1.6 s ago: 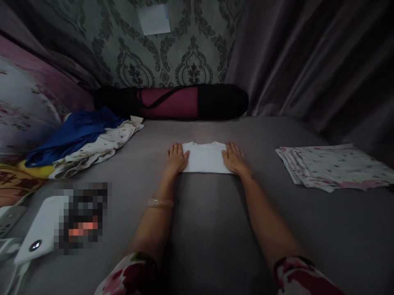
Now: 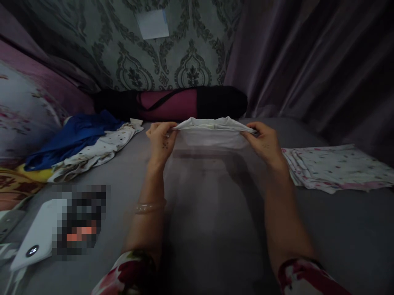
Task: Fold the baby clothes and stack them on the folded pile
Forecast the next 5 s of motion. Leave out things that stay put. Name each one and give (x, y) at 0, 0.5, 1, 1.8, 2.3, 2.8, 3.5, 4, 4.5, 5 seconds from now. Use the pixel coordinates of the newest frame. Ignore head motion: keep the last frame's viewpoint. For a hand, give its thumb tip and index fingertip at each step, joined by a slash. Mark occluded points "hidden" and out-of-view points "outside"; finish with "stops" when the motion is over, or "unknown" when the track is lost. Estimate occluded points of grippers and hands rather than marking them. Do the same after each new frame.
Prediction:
white baby shirt: (212, 131) (208, 157) (208, 163) (207, 161) (208, 161) (207, 162) (206, 162) (205, 162) (204, 162) (209, 162)
left hand: (176, 130)/(177, 126) (176, 159)/(183, 159) (188, 153)/(190, 147) (203, 158)/(200, 150) (196, 148)/(196, 147) (203, 157)/(202, 150) (197, 154)/(193, 148) (189, 154)/(184, 147) (180, 143)/(179, 140) (166, 141)/(166, 140)
right hand: (244, 132)/(242, 128) (239, 162)/(235, 161) (230, 149)/(226, 144) (205, 158)/(206, 149) (199, 161)/(199, 151) (207, 159)/(208, 149) (214, 157)/(217, 148) (222, 156)/(226, 148) (206, 158)/(210, 147) (190, 159)/(194, 149)

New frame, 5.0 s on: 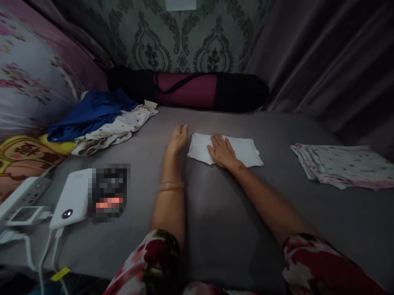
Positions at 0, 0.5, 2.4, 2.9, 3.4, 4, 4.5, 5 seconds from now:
white baby shirt: (227, 151) (226, 150) (222, 150) (221, 150) (244, 148) (367, 160) (370, 162) (345, 161)
left hand: (187, 125)/(185, 125) (186, 126)/(185, 126) (196, 145)/(191, 147) (200, 146)/(196, 144) (238, 128)/(232, 125) (347, 143)/(343, 139) (337, 157)/(331, 152) (308, 162)/(304, 157)
right hand: (209, 146)/(212, 137) (194, 146)/(197, 137) (250, 151)/(254, 150) (251, 154)/(250, 150) (275, 154)/(272, 152) outside outside (388, 160)/(386, 156)

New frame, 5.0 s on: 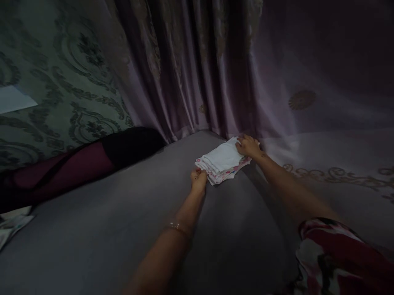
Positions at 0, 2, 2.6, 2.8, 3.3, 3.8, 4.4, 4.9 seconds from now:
white baby shirt: (222, 157) hidden hidden hidden hidden hidden hidden (205, 168)
blue Pepsi T-shirt: outside outside outside outside outside outside (78, 224) (114, 207)
left hand: (205, 171)/(201, 168) (73, 241)/(81, 243) outside outside outside outside (80, 226)/(97, 214) (92, 240)/(77, 210)
right hand: (237, 144)/(237, 140) (112, 232)/(114, 224) (87, 257)/(97, 239) (88, 257)/(98, 237) (89, 255)/(97, 238) (87, 257)/(96, 238) (84, 243)/(100, 203) (103, 200)/(109, 204)

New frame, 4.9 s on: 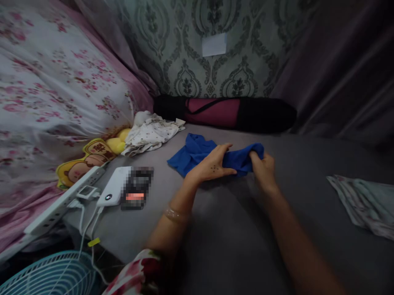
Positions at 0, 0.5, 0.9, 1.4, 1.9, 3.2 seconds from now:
blue Pepsi T-shirt: (212, 154) (273, 164) (248, 182) (241, 183) (243, 179) (242, 179)
left hand: (237, 173)/(236, 146) (235, 155)/(246, 148) (241, 160)/(237, 166) (245, 158)/(234, 171) (227, 159)/(224, 157) (218, 155)/(216, 156)
right hand: (250, 151)/(249, 157) (299, 144)/(299, 150) (273, 181)/(271, 180) (247, 167)/(240, 157) (266, 152)/(265, 154) (275, 157)/(270, 158)

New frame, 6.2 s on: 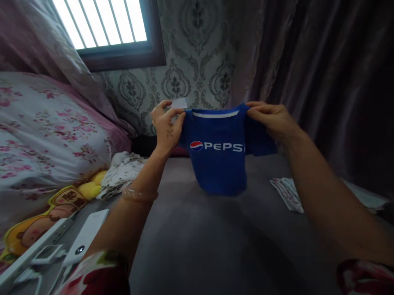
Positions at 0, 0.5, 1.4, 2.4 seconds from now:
blue Pepsi T-shirt: (219, 152) (217, 158) (213, 166) (214, 242)
left hand: (187, 118)/(187, 118) (185, 118)/(187, 119) (143, 102)/(147, 94) (191, 180)/(191, 180)
right hand: (245, 115)/(243, 118) (241, 116)/(240, 120) (285, 103)/(276, 92) unknown

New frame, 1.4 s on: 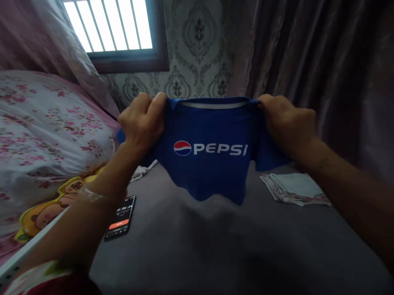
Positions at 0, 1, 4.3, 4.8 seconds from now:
blue Pepsi T-shirt: (211, 153) (210, 231) (207, 207) (206, 207)
left hand: (161, 102)/(162, 97) (189, 175)/(190, 176) (174, 171)/(173, 172) (173, 172)/(171, 170)

